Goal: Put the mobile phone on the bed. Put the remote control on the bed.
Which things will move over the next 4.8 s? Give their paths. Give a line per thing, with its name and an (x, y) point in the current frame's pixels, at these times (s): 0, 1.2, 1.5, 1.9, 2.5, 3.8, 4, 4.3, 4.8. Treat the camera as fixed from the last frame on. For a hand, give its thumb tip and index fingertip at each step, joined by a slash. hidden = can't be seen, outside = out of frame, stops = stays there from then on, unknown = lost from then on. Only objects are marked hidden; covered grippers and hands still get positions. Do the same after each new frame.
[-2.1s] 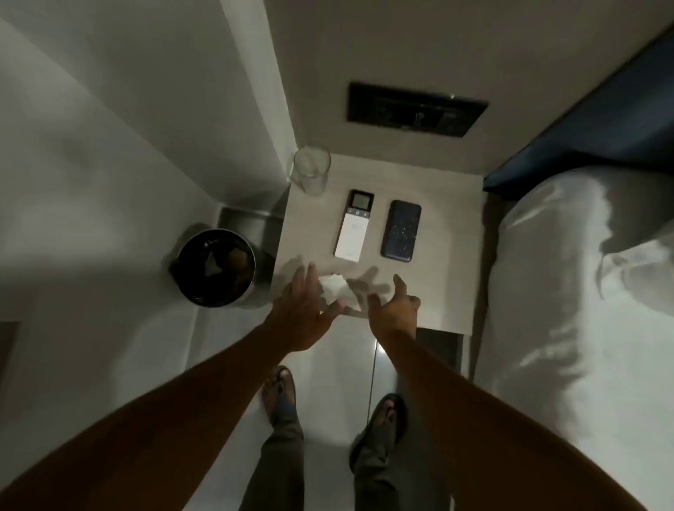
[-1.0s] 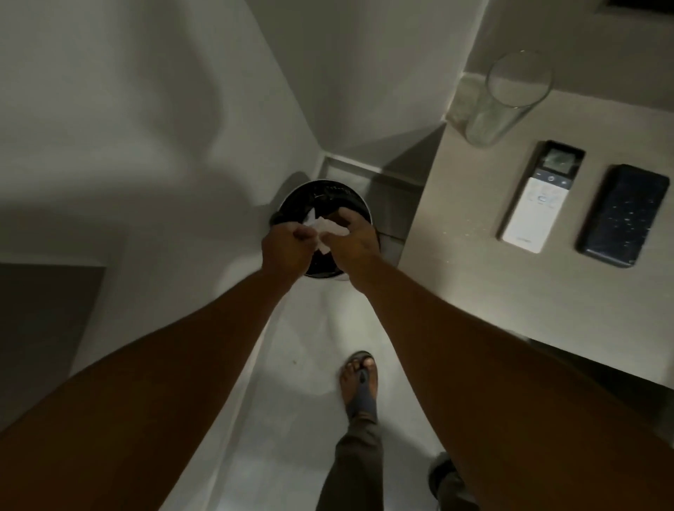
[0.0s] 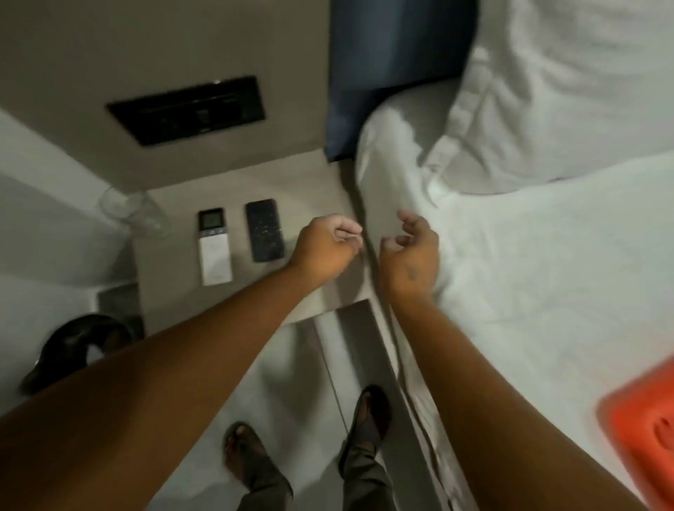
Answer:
black mobile phone: (264, 230) (264, 230) (267, 228) (342, 220) (516, 224) (508, 222) stops
white remote control: (214, 247) (214, 247) (214, 247) (214, 247) hidden (227, 231) (276, 209) (477, 251) (565, 280)
left hand: (362, 241)/(365, 236) (259, 245)/(248, 237) (261, 247)/(250, 239) (315, 240)/(322, 219) (493, 205)/(495, 202) (217, 247)/(219, 229) (269, 228)/(276, 207) (435, 249)/(455, 229) (522, 268)/(530, 272)
right hand: (393, 241)/(403, 215) (280, 244)/(279, 242) (281, 242)/(285, 238) (346, 251)/(343, 248) (498, 244)/(503, 246) (238, 251)/(241, 248) (293, 234)/(293, 231) (460, 278)/(453, 274) (534, 302)/(529, 304)

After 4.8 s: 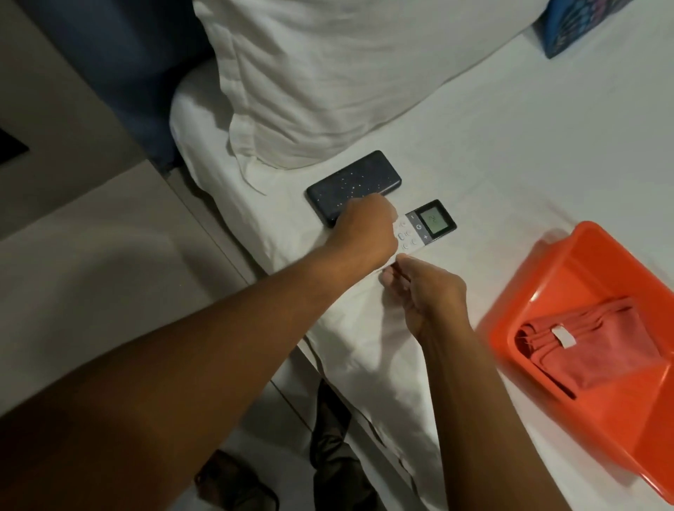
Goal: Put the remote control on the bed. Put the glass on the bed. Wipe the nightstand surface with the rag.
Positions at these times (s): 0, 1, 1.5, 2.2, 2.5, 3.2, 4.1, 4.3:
clear drinking glass: outside outside outside (415, 267) (462, 279) (436, 283) stops
orange-red rag: (590, 346) (590, 346) (590, 346) (590, 346) (590, 346) (616, 340) (214, 297) (201, 301)
left hand: (372, 232)/(383, 232) outside outside (406, 304)/(391, 253) (448, 306)/(434, 267) (578, 346)/(580, 307) (229, 326)/(220, 325) (214, 325)/(203, 317)
right hand: (395, 261)/(394, 264) outside outside (405, 253)/(409, 275) (452, 255)/(446, 282) (590, 335)/(599, 357) (208, 262)/(202, 265) (187, 276)/(180, 279)

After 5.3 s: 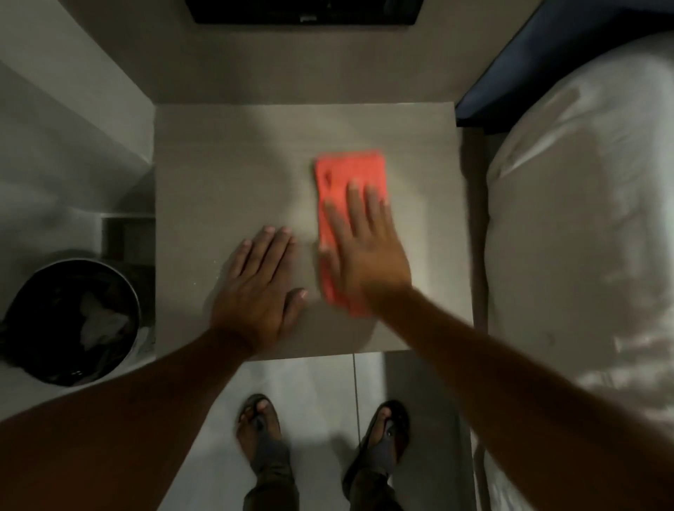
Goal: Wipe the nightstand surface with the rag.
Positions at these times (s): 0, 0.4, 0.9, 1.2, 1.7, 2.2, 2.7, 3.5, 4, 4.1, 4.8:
orange-red rag: (353, 227) (409, 177) (441, 278) (348, 176) (321, 186) (322, 179) (185, 193) (303, 290) (330, 297) (356, 310) (269, 222)
left hand: (298, 287)/(286, 239) (299, 286)/(287, 238) (297, 286)/(287, 238) (299, 286)/(288, 239) (299, 287)/(286, 242) (359, 171)/(336, 128) (220, 196)/(194, 146) (322, 287)/(301, 235) (361, 299)/(348, 243) (384, 314)/(373, 257) (301, 217)/(278, 171)
right hand: (329, 240)/(340, 197) (374, 178)/(396, 142) (411, 271)/(430, 237) (322, 182)/(333, 144) (366, 166)/(376, 138) (368, 172)/(378, 135) (366, 166)/(376, 131) stops

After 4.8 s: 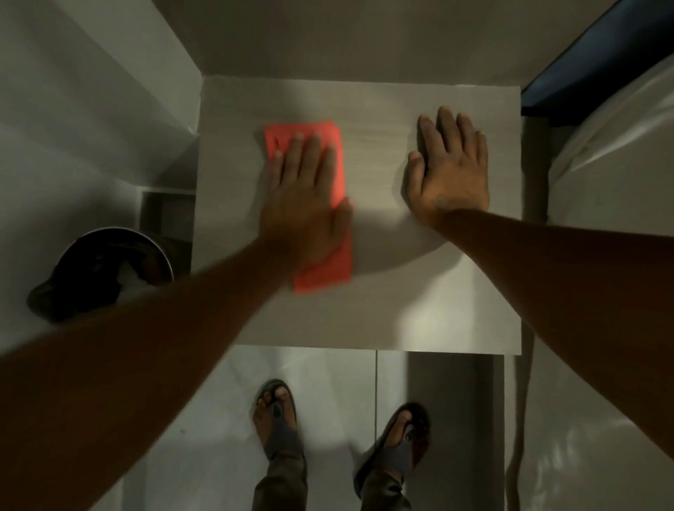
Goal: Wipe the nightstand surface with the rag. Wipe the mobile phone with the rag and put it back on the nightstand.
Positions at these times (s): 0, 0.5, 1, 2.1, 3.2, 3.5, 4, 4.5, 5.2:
black mobile phone: hidden hidden hidden outside (310, 281) (260, 265) (298, 250) (337, 234) (371, 209)
orange-red rag: (310, 205) (320, 193) (343, 267) (364, 261) (364, 261) (341, 265) (334, 273) (371, 262) (398, 279)
left hand: (343, 203)/(323, 152) (355, 194)/(340, 141) (380, 267)/(366, 214) outside (285, 231)/(345, 256) (218, 228)/(281, 248) (316, 244)/(361, 250) (337, 219)/(382, 230) (344, 199)/(367, 233)
right hand: (415, 153)/(429, 115) (416, 153)/(431, 116) (416, 154)/(431, 116) outside (354, 195)/(351, 196) (311, 242)/(333, 212) (309, 220)/(307, 193) (363, 182)/(353, 165) (421, 245)/(388, 242)

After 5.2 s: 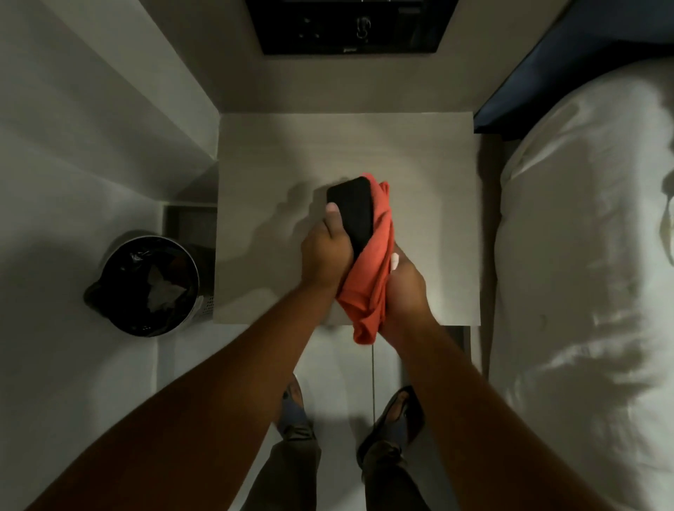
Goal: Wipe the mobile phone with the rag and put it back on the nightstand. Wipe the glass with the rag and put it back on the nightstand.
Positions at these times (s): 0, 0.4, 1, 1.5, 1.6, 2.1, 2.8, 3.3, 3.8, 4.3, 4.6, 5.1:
black mobile phone: (353, 213) (338, 210) (253, 195) (256, 198) (256, 196) (252, 204) stops
clear drinking glass: outside outside outside outside outside outside outside (599, 339) (299, 244) (302, 240) (333, 237) (349, 219)
orange-red rag: (371, 263) (361, 293) (359, 250) (361, 252) (363, 248) (363, 248) (363, 248) (363, 248) (355, 255) (330, 240) (359, 229) (374, 246)
left hand: (330, 206)/(350, 231) (348, 197)/(336, 222) (275, 203)/(239, 204) (279, 205)/(238, 196) (281, 204)/(234, 190) outside outside (518, 303)/(502, 279) (263, 205)/(318, 221) (294, 213)/(324, 214) (321, 194)/(355, 211) (351, 178)/(359, 208)
right hand: (387, 238)/(363, 237) (373, 254)/(355, 249) (359, 240)/(362, 215) (360, 240)/(366, 213) (369, 234)/(378, 205) outside outside (564, 259)/(565, 270) (343, 213)/(352, 192) (324, 232)/(329, 200) (369, 208)/(362, 194) (383, 221)/(362, 215)

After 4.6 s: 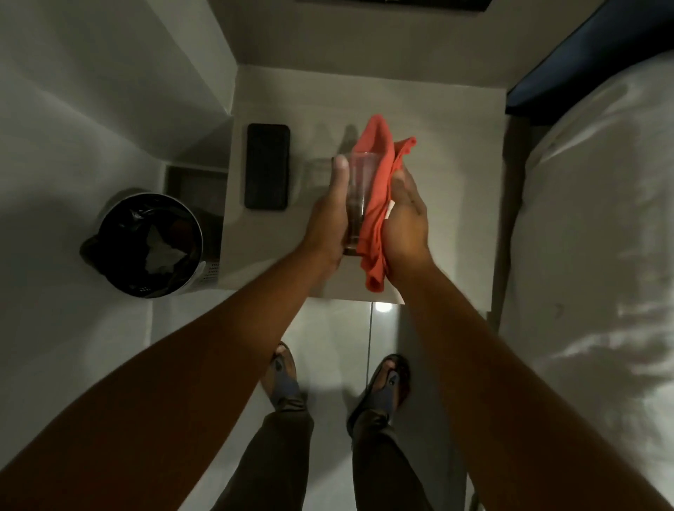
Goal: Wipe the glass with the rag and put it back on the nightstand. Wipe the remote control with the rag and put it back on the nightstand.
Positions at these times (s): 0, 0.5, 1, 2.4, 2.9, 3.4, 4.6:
clear drinking glass: (360, 202) (380, 183) (370, 165) (358, 251) (381, 218) (344, 127) (355, 144)
orange-red rag: (379, 202) (393, 221) (383, 220) (419, 236) (413, 245) (415, 247) (414, 226)
left hand: (350, 156)/(379, 181) (386, 140)/(385, 177) (406, 141)/(382, 168) (383, 274)/(384, 247) (398, 257)/(381, 214) (368, 162)/(344, 120) (576, 284)/(558, 234)
right hand: (397, 178)/(389, 163) (411, 192)/(386, 185) (410, 188)/(385, 183) (376, 236)/(404, 219) (394, 222)/(397, 231) (400, 231)/(403, 227) (627, 245)/(666, 225)

